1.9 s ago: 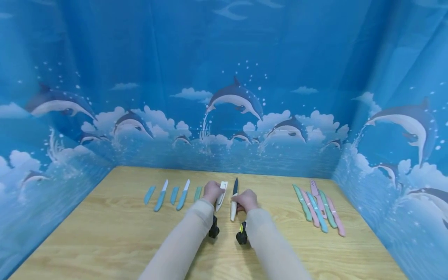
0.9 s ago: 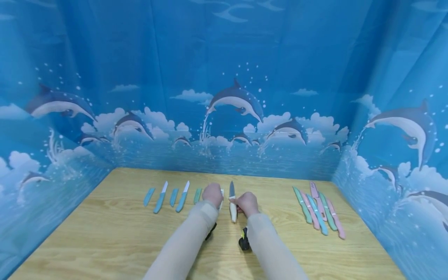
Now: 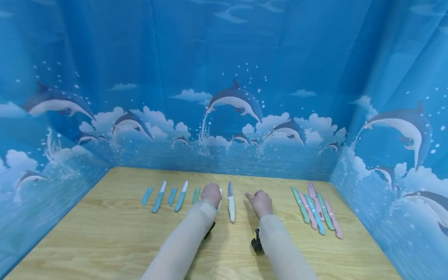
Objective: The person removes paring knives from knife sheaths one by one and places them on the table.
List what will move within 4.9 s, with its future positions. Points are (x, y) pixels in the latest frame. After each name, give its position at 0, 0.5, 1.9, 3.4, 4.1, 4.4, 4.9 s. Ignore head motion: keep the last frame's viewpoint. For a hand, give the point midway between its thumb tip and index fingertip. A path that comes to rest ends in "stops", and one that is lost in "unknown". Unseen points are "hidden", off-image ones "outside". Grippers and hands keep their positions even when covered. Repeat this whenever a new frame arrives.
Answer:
green-handled paring knife: (302, 207) (302, 207) hidden (245, 225) stops
green knife sheath: (295, 194) (295, 194) hidden (232, 224) (235, 224) stops
left hand: (218, 195) (218, 195) (218, 196) (237, 221) (236, 230) stops
right hand: (250, 196) (285, 201) unknown

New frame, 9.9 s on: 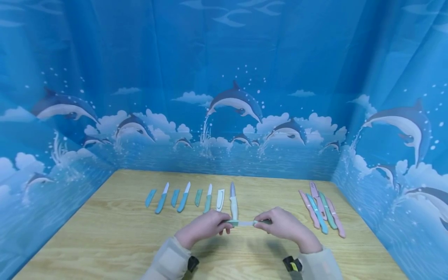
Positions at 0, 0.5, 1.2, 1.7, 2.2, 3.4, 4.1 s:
green-handled paring knife: (255, 223) (257, 223) (262, 218) (265, 209) (268, 199) (261, 206) (261, 206)
green knife sheath: (232, 222) (231, 222) (226, 218) (227, 212) (242, 200) hidden hidden
left hand: (231, 229) (230, 228) (226, 224) (228, 216) (246, 198) stops
right hand: (253, 225) (253, 225) (259, 221) (264, 209) (268, 200) (262, 210) (261, 209)

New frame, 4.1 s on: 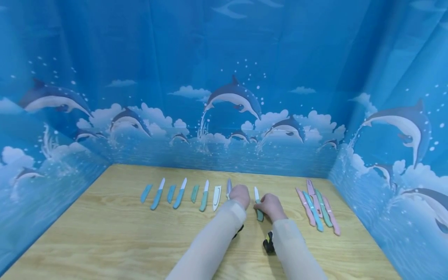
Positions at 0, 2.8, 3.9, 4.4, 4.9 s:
pink-handled paring knife: (307, 209) (299, 202) (239, 215) (240, 218) (240, 222)
pink knife sheath: (300, 195) (290, 192) (227, 213) (228, 218) (230, 221)
left hand: (243, 196) (240, 181) (233, 215) (231, 222) (231, 225)
right hand: (258, 206) (298, 199) (237, 217) (237, 221) (236, 226)

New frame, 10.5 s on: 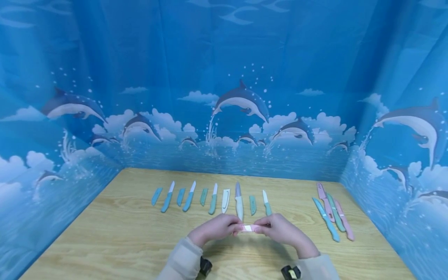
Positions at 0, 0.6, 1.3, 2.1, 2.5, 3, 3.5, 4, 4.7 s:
pink-handled paring knife: (254, 228) (256, 228) (257, 228) (258, 228) (259, 228) (260, 228) (262, 227) (263, 227) (267, 224)
right hand: (252, 230) (252, 230) (254, 230) (255, 230) (256, 230) (258, 230) (259, 229) (260, 228) (264, 224)

